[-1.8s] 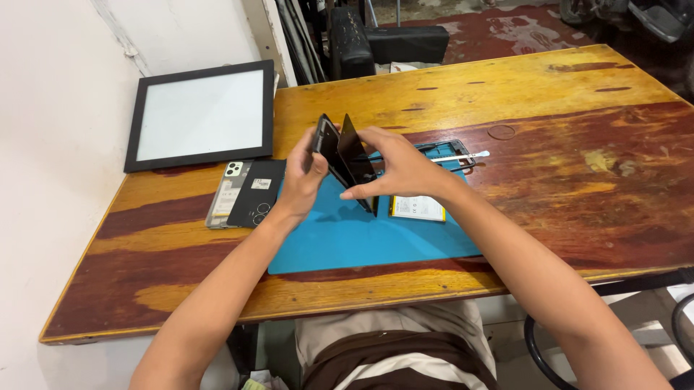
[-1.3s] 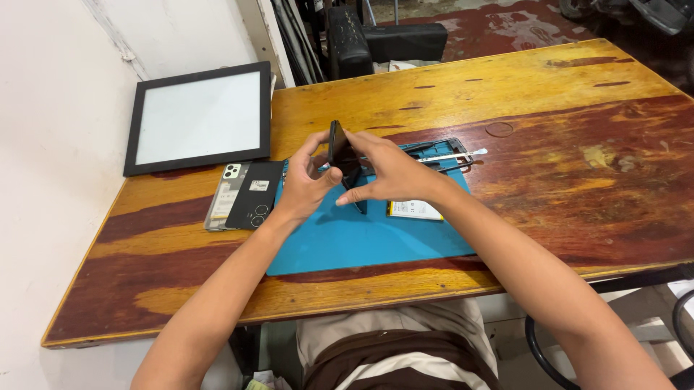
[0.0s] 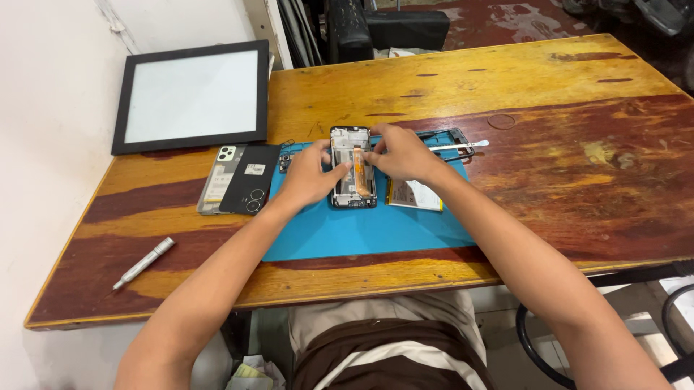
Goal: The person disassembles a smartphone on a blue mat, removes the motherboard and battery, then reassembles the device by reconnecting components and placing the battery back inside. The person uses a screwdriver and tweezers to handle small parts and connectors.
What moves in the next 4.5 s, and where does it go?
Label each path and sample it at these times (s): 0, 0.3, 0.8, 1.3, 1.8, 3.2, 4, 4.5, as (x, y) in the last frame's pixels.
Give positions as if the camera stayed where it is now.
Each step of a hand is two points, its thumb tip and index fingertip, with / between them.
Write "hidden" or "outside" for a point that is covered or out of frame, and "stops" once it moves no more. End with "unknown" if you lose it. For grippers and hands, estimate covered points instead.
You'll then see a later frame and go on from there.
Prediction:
phone chassis with orange flex cable: (352, 167) (359, 163) (349, 156) (319, 150) (323, 144) (301, 165) (257, 121) (268, 120)
silver screwdriver: (144, 263) (144, 263) (128, 238) (381, 135) (372, 179) (357, 170) (378, 167) (378, 167)
phone motherboard: (288, 160) (288, 160) (288, 160) (288, 160) (288, 160) (288, 160) (288, 160) (304, 163)
left hand: (347, 167)/(333, 148) (355, 166)/(338, 135) (340, 156)/(337, 137) (314, 138)/(316, 135) (317, 133)/(319, 123) (307, 158)/(307, 131) (256, 105)/(250, 87) (266, 105)/(259, 87)
right hand: (363, 156)/(371, 133) (217, 210)/(200, 183) (151, 241)/(141, 224) (388, 137)/(393, 138) (363, 192)/(364, 178) (374, 176)/(373, 161) (317, 158)/(315, 140) (308, 166)/(306, 146)

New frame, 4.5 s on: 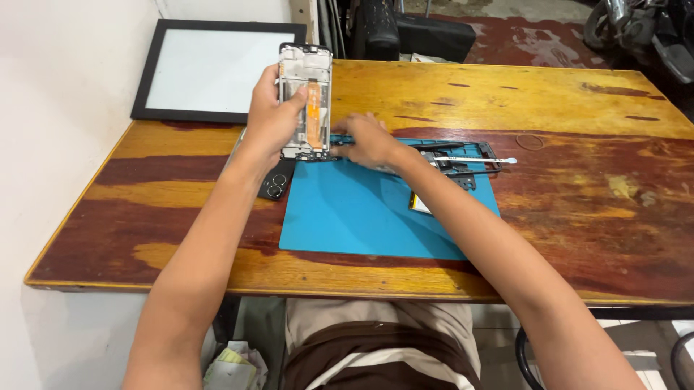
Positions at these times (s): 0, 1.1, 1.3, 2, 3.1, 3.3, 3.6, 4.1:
phone chassis with orange flex cable: (305, 103) (379, 153) (383, 154) stops
phone motherboard: (338, 152) (413, 103) (407, 108) (405, 117) (430, 93) (416, 100) (421, 93) (411, 109)
left hand: (306, 87)/(300, 68) (383, 143)/(378, 120) (387, 147)/(379, 107) (389, 148)/(383, 91) (382, 139)/(393, 137) (382, 137)/(393, 123) (381, 138)/(392, 138) (384, 137)/(394, 137)
right hand: (333, 155)/(334, 135) (429, 112)/(429, 98) (420, 116)/(418, 105) (417, 117)/(414, 108) (442, 97)/(442, 89) (428, 105)/(427, 97) (434, 100)/(433, 93) (427, 112)/(428, 105)

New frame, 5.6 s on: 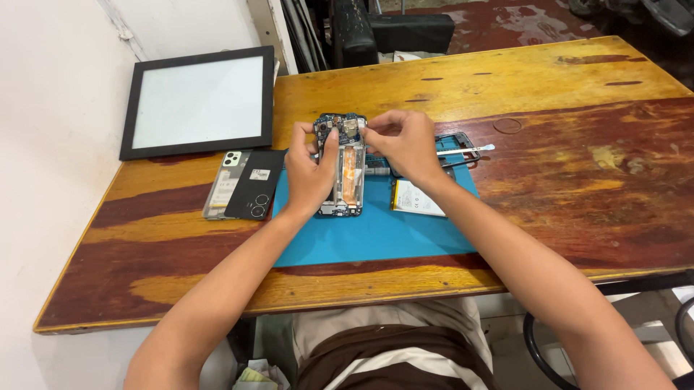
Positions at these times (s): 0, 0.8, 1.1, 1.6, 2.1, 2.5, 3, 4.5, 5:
phone motherboard: (340, 129) (330, 132) (334, 134) (333, 130) (332, 132) (327, 131) stops
left hand: (335, 134)/(325, 137) (326, 129)/(325, 137) (333, 131)/(320, 145) (329, 129)/(328, 137) (330, 129)/(327, 132) (326, 125)/(322, 121) (322, 123)/(322, 123) stops
right hand: (366, 130)/(368, 129) (359, 144)/(368, 135) (358, 140)/(362, 137) (353, 134)/(358, 134) (350, 135)/(356, 136) (351, 134)/(351, 132) stops

